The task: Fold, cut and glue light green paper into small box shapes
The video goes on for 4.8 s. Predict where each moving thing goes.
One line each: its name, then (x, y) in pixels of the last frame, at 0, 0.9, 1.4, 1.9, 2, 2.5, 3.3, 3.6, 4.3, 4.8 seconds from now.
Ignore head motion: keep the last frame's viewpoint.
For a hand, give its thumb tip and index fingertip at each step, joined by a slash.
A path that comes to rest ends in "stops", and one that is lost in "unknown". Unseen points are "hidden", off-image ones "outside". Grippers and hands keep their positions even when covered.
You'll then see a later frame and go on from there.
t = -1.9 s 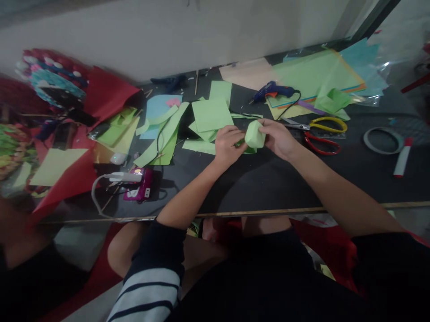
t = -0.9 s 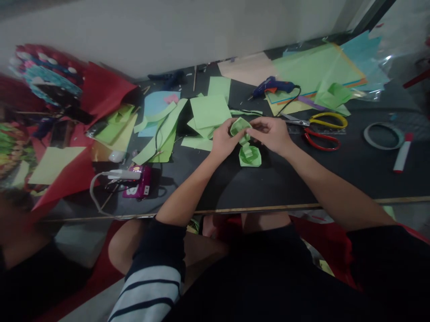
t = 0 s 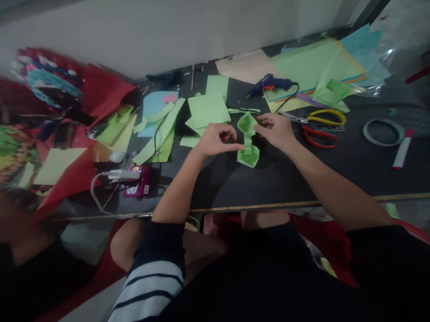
light green paper box half: (247, 124) (246, 124) (249, 131) (255, 131) (256, 131) (252, 122) (245, 117) (246, 119) (239, 130) (239, 130)
dark blue hot glue gun: (269, 84) (269, 84) (269, 84) (269, 84) (269, 84) (269, 84) (279, 58) (290, 75) (281, 88) (288, 87)
left hand: (250, 151)/(236, 147) (250, 133)/(238, 141) (248, 137)/(245, 125) (245, 132)/(246, 124) (245, 132)/(246, 125) (243, 126)/(243, 121) (236, 122)/(234, 120) (237, 122)/(236, 122) (236, 133)/(236, 129) (235, 122)/(237, 127)
right hand: (250, 127)/(252, 122) (247, 126)/(250, 122) (253, 133)/(250, 129) (257, 128)/(254, 124) (254, 127)/(253, 124) (254, 109)/(254, 111) (277, 78)/(284, 72) (279, 97)/(288, 84) (273, 104)/(277, 87) (281, 101)/(283, 90)

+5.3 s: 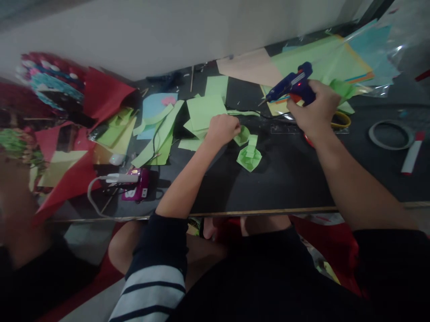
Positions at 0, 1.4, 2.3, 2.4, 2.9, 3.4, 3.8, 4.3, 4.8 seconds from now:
dark blue hot glue gun: (293, 84) (298, 82) (267, 107) stops
left hand: (237, 128)/(236, 131) (245, 119)/(247, 113) (246, 144)/(245, 119) stops
right hand: (286, 101)/(288, 94) (290, 96)/(294, 93) (275, 115)/(267, 103) (276, 115)/(268, 102) (275, 116)/(267, 103) (275, 115)/(266, 103) (275, 114)/(266, 103) (271, 117)/(267, 101) (277, 117)/(269, 104)

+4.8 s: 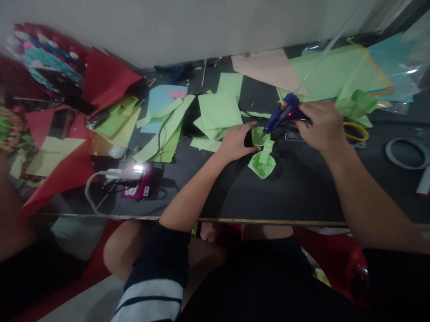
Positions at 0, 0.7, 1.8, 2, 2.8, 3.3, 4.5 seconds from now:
light green paper box half: (259, 136) (260, 136) (255, 123) (255, 126) (266, 134) (266, 134) (259, 135)
light green paper box half with folded strip: (262, 165) (262, 165) (262, 165) (262, 164) (263, 159) (267, 157) (272, 155)
dark blue hot glue gun: (285, 111) (283, 113) (310, 108) stops
left hand: (258, 147)/(257, 124) (260, 147)/(257, 123) (251, 135)/(249, 113) (251, 137)/(250, 114) (259, 145)/(264, 131) (257, 146)/(263, 135) (257, 146)/(253, 126)
right hand: (291, 123)/(284, 109) (291, 120)/(284, 114) (266, 143)/(273, 141) (262, 146)/(267, 147) (259, 138)/(275, 126) (261, 135)/(275, 123) (269, 168)/(270, 152)

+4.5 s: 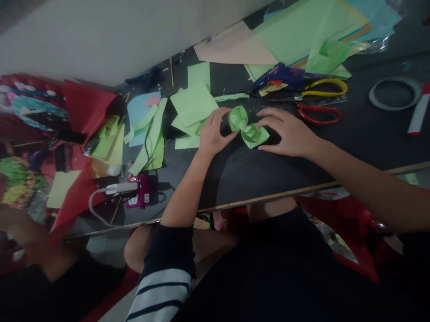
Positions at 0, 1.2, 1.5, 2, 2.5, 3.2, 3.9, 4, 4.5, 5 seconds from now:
light green paper box half: (238, 118) (247, 123) (245, 122) (245, 125) (247, 127) (244, 127) (243, 126) (244, 126) (243, 124) (242, 121)
light green paper box half with folded strip: (255, 135) (260, 138) (259, 136) (249, 110) (246, 109) (246, 112) (247, 110) (247, 110) (249, 108) (251, 106)
left hand: (238, 130)/(230, 111) (246, 136)/(246, 127) (244, 136)/(244, 130) (247, 137)/(243, 116) (250, 137)/(240, 117) (251, 137)/(241, 127) (246, 134)/(239, 131) (247, 134)/(239, 131) (247, 131)/(239, 132) (247, 131)/(240, 127)
right hand: (255, 148)/(252, 133) (273, 136)/(263, 117) (259, 145)/(256, 137) (247, 106)/(246, 95) (241, 100)/(244, 100) (238, 100)/(243, 100) (237, 97)/(245, 98) (238, 95)/(245, 98) (241, 93)/(245, 96) (243, 93)/(248, 94)

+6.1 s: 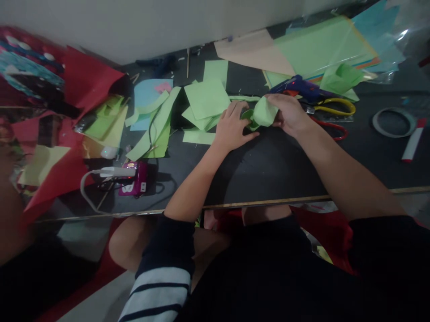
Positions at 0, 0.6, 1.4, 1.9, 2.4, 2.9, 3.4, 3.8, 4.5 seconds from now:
light green paper box half with folded strip: (265, 111) (266, 112) (265, 113) (264, 113) (265, 113) (264, 114) (261, 116) (258, 114) (259, 119)
left hand: (256, 134)/(248, 128) (250, 119)/(254, 103) (249, 124)/(249, 120) (246, 125)/(246, 122) (249, 126)/(249, 122) (250, 124)/(248, 112) (252, 135)/(247, 114) (254, 134)/(248, 108) (256, 133)/(247, 107)
right hand: (260, 94)/(264, 101) (260, 95)/(264, 103) (260, 97)/(263, 104) (260, 98)/(262, 104) (260, 99)/(262, 104) (260, 101)/(266, 105) (255, 110)/(253, 105) (255, 133)/(249, 93) (250, 134)/(244, 109)

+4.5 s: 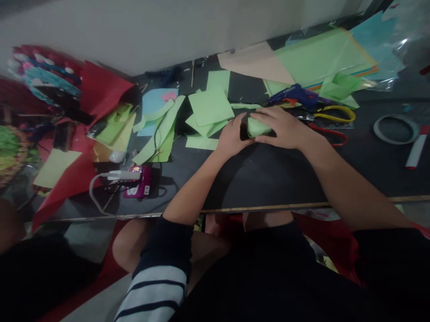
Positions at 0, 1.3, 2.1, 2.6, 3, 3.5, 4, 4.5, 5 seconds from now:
light green paper box half: (254, 131) (251, 123) (250, 113) (251, 117) (251, 115) (249, 113) (251, 119) (249, 116) (255, 118)
light green paper box half with folded strip: (259, 125) (255, 118) (255, 110) (256, 114) (256, 113) (253, 110) (254, 116) (251, 113) (256, 114)
left hand: (257, 139)/(248, 113) (250, 124)/(249, 109) (250, 116)/(245, 106) (247, 116)/(245, 109) (246, 115)/(246, 107) (246, 114)/(245, 104) (246, 115)/(245, 104) (253, 121)/(244, 107) (248, 119)/(246, 109)
right hand: (251, 140)/(245, 116) (255, 119)/(247, 115) (264, 109)/(253, 105) (262, 111)/(247, 103) (261, 109)/(250, 101) (256, 112)/(252, 105) (258, 114)/(251, 106) (252, 121)/(249, 108) (269, 118)/(244, 104)

